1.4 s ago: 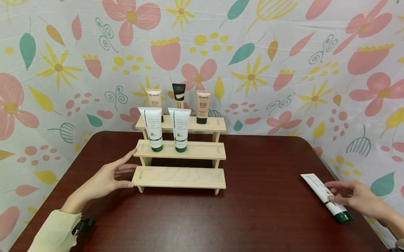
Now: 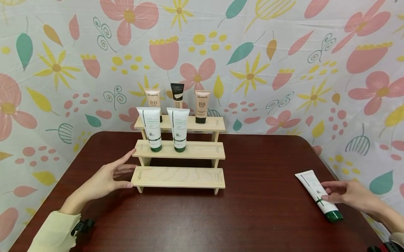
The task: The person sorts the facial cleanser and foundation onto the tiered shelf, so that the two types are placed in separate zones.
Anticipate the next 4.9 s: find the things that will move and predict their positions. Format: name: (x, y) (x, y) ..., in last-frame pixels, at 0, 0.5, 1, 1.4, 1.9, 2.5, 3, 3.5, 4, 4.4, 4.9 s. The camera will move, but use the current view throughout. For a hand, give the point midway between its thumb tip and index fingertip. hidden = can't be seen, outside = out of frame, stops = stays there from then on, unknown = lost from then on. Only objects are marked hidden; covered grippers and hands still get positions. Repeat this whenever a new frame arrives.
white facial cleanser tube with green cap: (319, 195) (313, 193) (305, 193) (305, 192) (304, 193) (300, 192) (292, 179) (275, 168) (262, 157) (252, 148) (244, 138)
right hand: (329, 190) (322, 190) (313, 189) (313, 189) (311, 191) (306, 191) (300, 180) (283, 168) (270, 157) (259, 150) (250, 140)

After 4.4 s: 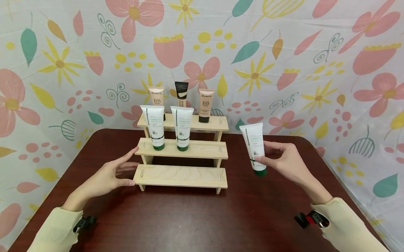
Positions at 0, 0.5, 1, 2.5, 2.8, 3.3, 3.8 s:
white facial cleanser tube with green cap: (255, 148) (248, 138) (238, 128) (211, 128) stops
right hand: (262, 151) (253, 141) (243, 131) (216, 132) stops

